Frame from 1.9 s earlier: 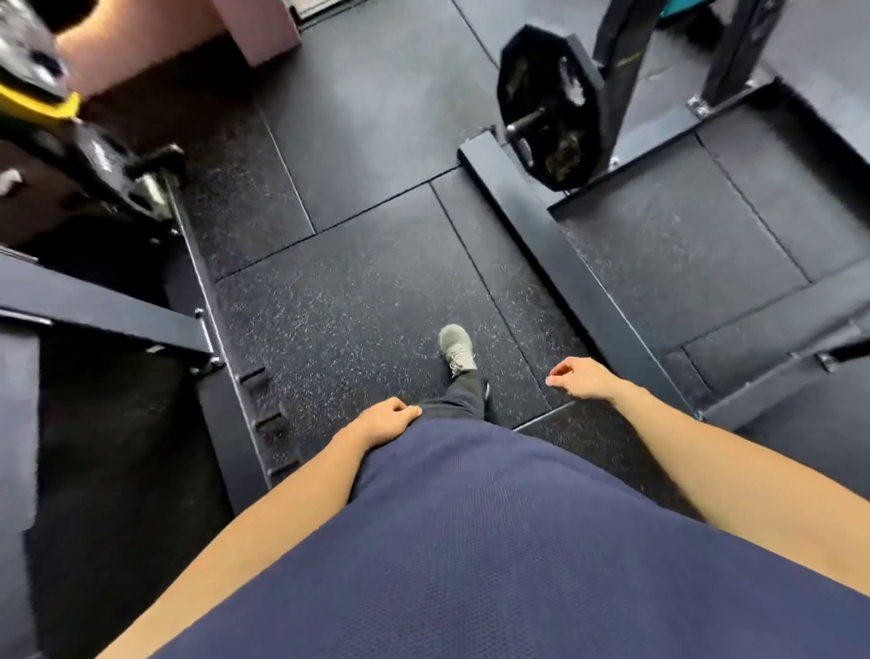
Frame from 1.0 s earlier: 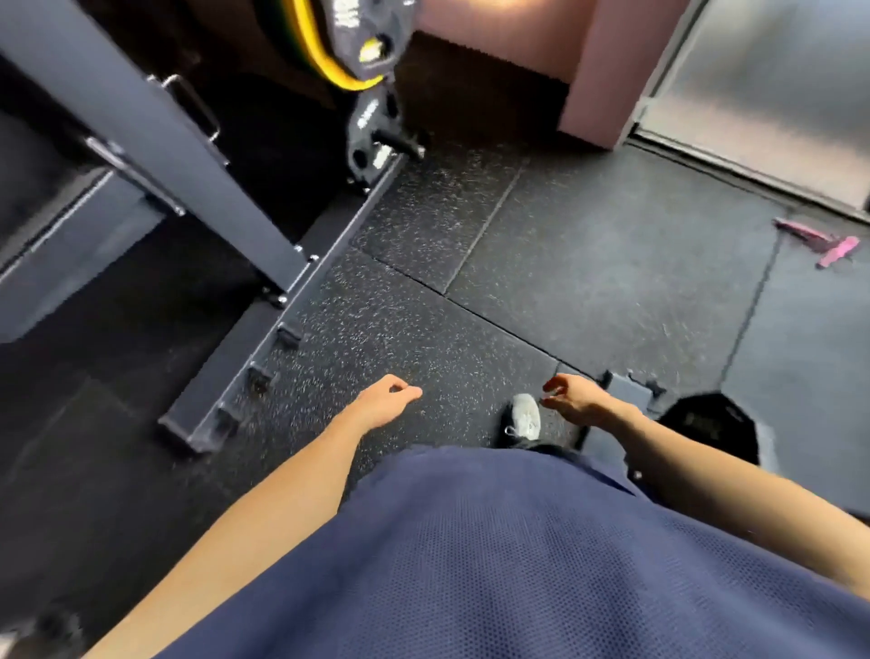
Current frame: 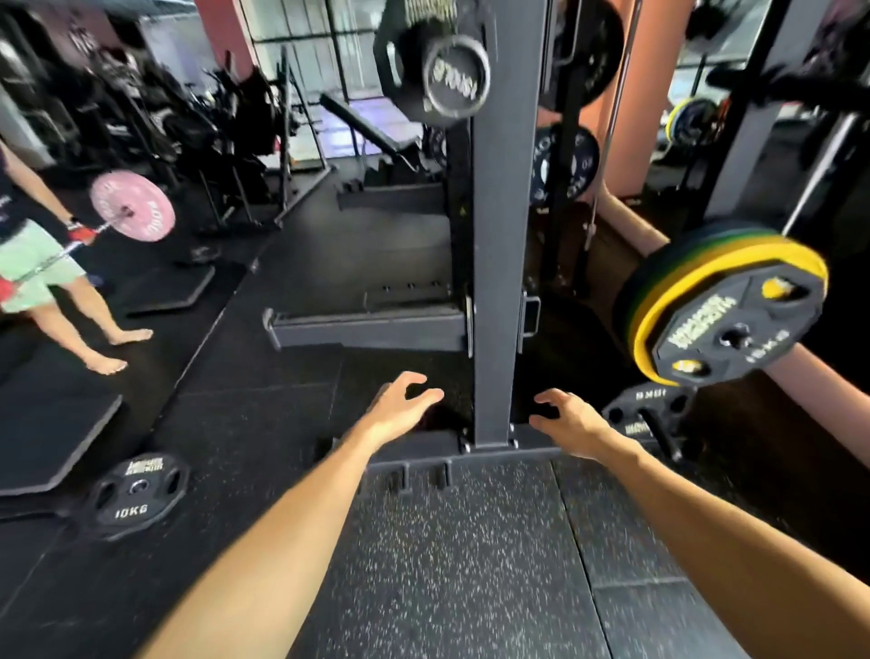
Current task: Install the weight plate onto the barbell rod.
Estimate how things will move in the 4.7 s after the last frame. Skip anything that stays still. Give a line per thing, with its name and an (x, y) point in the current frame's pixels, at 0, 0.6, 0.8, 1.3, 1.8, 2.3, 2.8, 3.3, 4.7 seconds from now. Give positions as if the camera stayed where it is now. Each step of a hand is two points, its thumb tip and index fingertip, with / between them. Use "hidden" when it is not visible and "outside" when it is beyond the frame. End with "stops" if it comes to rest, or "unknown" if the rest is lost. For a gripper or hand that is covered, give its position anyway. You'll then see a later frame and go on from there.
left hand: (440, 388)/(429, 379) (404, 106)/(398, 106) (403, 68)/(397, 67) (406, 52)/(409, 74) (420, 63)/(423, 55) (420, 40)/(423, 55) (444, 17)/(441, 62) (442, 32)/(432, 45) (442, 36)/(446, 53)
right hand: (531, 419)/(538, 400) (530, 139)/(535, 117) (532, 67)/(539, 53) (481, 38)/(472, 31) (479, 62)/(459, 54) (478, 54)/(464, 70) (439, 28)/(459, 54) (452, 33)/(459, 54) (445, 25)/(457, 56)

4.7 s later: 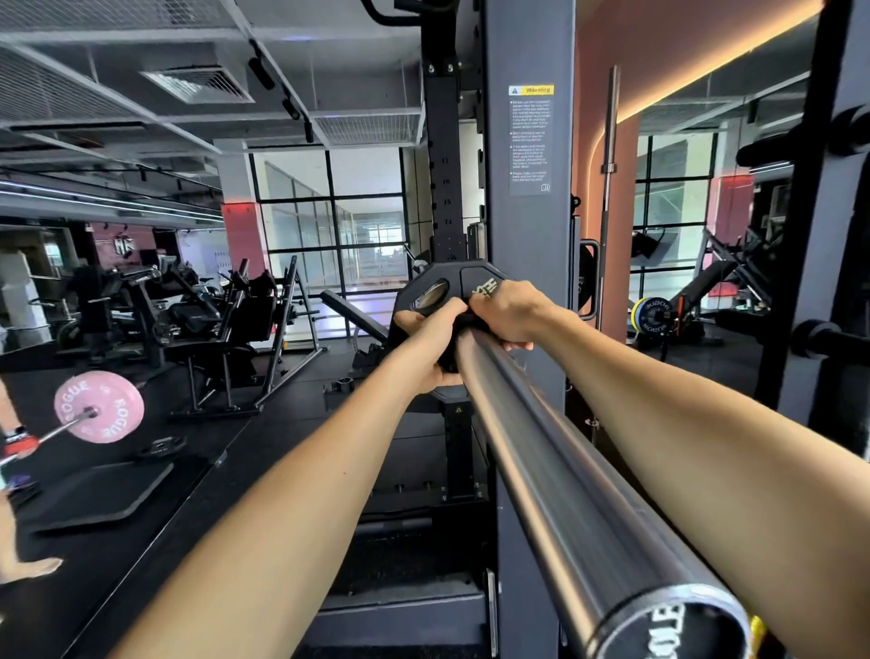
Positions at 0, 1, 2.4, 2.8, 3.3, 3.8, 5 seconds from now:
black barbell collar clamp: (468, 330) (505, 370) outside (25, 579) (193, 542) (276, 564) (302, 585)
left hand: (472, 308)/(477, 324) (499, 346)/(511, 381) outside outside (146, 625)/(164, 516) (256, 602)/(261, 541) (276, 587)/(272, 548)
right hand: (476, 296)/(490, 326) (553, 337)/(545, 380) outside (65, 526)/(76, 587) (206, 519)/(215, 538) (291, 538)/(297, 556) (313, 555)/(328, 541)

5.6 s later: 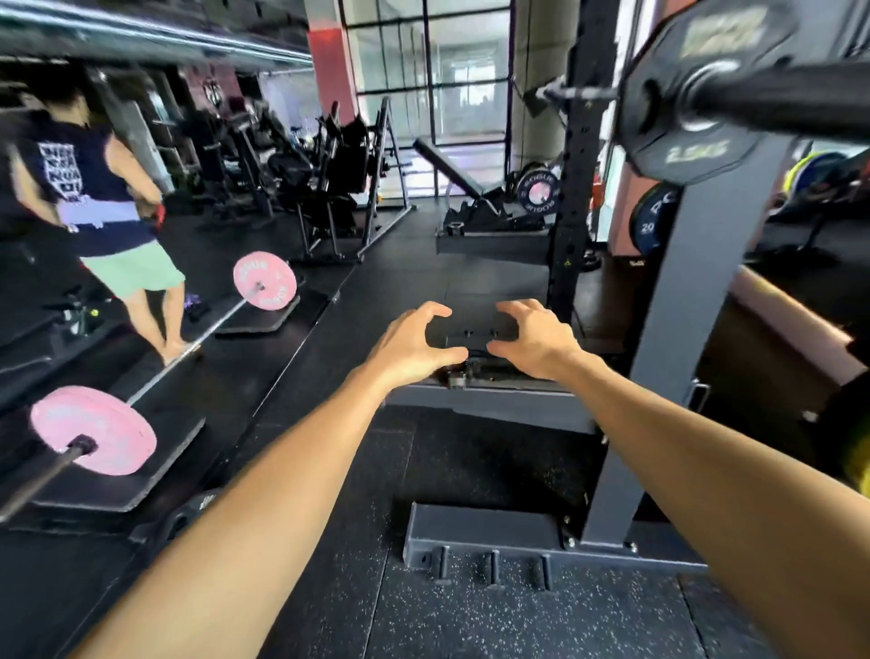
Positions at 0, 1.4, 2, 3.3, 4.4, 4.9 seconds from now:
black Hammer Strength 2.5 kg plate: (707, 92) (729, 86) (686, 106) outside outside outside
left hand: (468, 350)/(454, 310) (673, 111)/(654, 71) (632, 108)/(613, 94) (866, 77)/(800, 43) outside outside
right hand: (492, 342)/(503, 299) (834, 94)/(839, 60) (768, 93)/(779, 71) outside outside outside

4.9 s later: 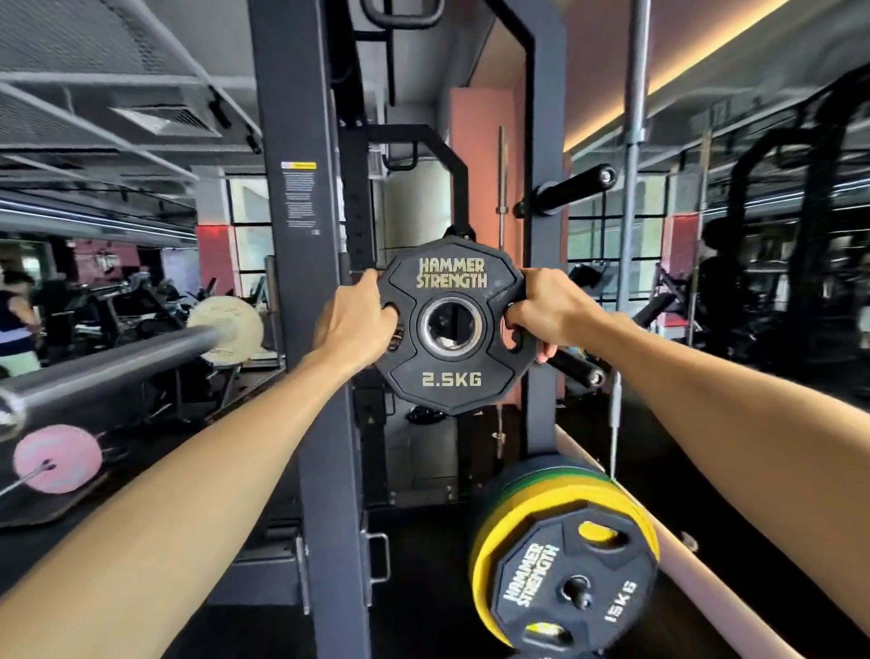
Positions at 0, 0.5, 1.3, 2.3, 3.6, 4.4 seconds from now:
black Hammer Strength 2.5 kg plate: (451, 326) (582, 311) (654, 187) (564, 192) (556, 195) (556, 195)
left hand: (380, 302)/(379, 286) (527, 291)/(521, 273) (603, 162)/(598, 159) (530, 171)/(524, 172) (524, 280)/(508, 274) (303, 314)/(212, 285)
right hand: (520, 315)/(518, 325) (650, 302)/(650, 310) (709, 184)/(711, 196) (599, 191)/(597, 196) (575, 272)/(576, 264) (380, 312)/(355, 286)

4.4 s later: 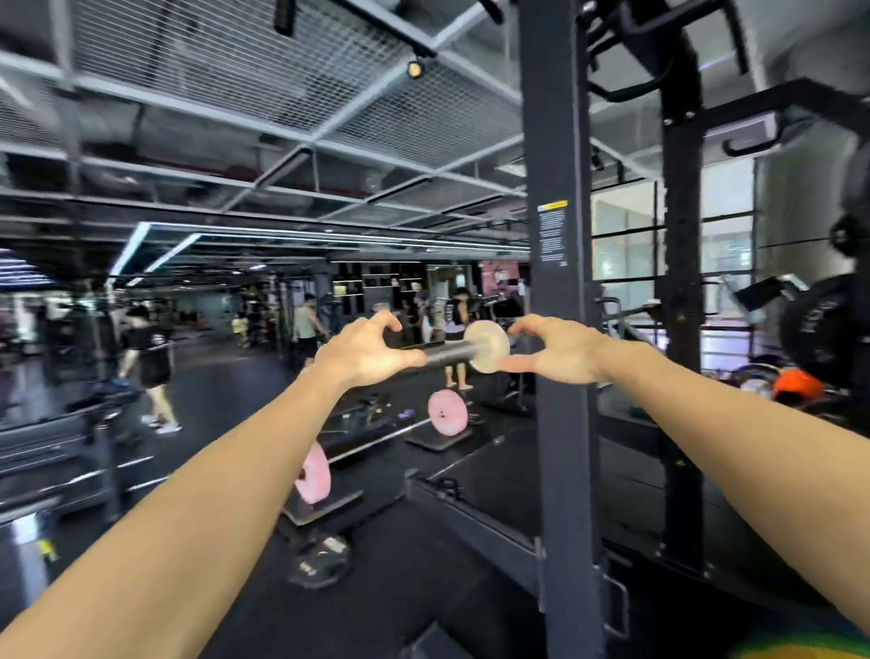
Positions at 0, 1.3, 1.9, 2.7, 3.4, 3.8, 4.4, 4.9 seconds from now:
small cream Rogue plate: (485, 345) (485, 345) (485, 345) (452, 355) (357, 380) (341, 375) (445, 373) (653, 347)
left hand: (431, 356)/(403, 331) (374, 327)/(368, 315) (461, 338)/(465, 327) (444, 349)/(447, 349) (348, 371)/(352, 368) (336, 365)/(341, 360) (442, 357)/(444, 355) (640, 327)/(651, 317)
right hand: (492, 359)/(505, 332) (403, 328)/(422, 318) (496, 346)/(521, 336) (459, 355)/(471, 358) (368, 380)/(384, 381) (350, 376)/(369, 378) (458, 376)/(476, 380) (684, 352)/(690, 351)

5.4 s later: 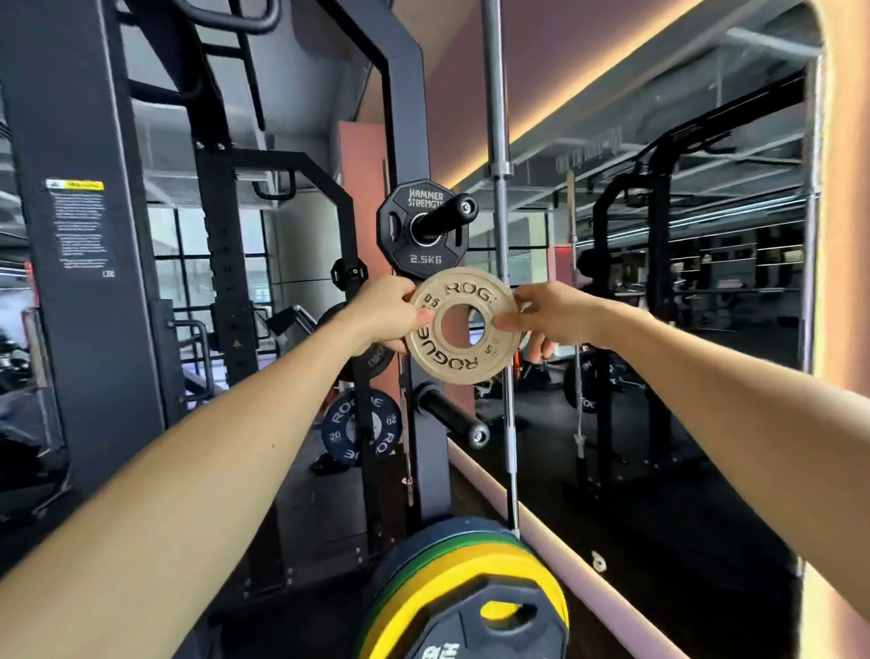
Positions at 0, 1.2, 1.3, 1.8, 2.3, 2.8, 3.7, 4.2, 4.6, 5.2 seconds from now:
small cream Rogue plate: (462, 325) (473, 207) (465, 211) (437, 228) (432, 229) (431, 233) hidden hidden hidden hidden
left hand: (427, 312)/(425, 308) (442, 187)/(438, 184) (436, 194)/(431, 189) (411, 213)/(394, 203) (409, 224)/(389, 202) (371, 296)/(351, 281) outside unknown
right hand: (495, 323)/(497, 322) (492, 203)/(493, 207) (483, 209)/(487, 214) (450, 227)/(464, 243) (445, 230)/(458, 243) (404, 303)/(409, 296) outside outside outside unknown

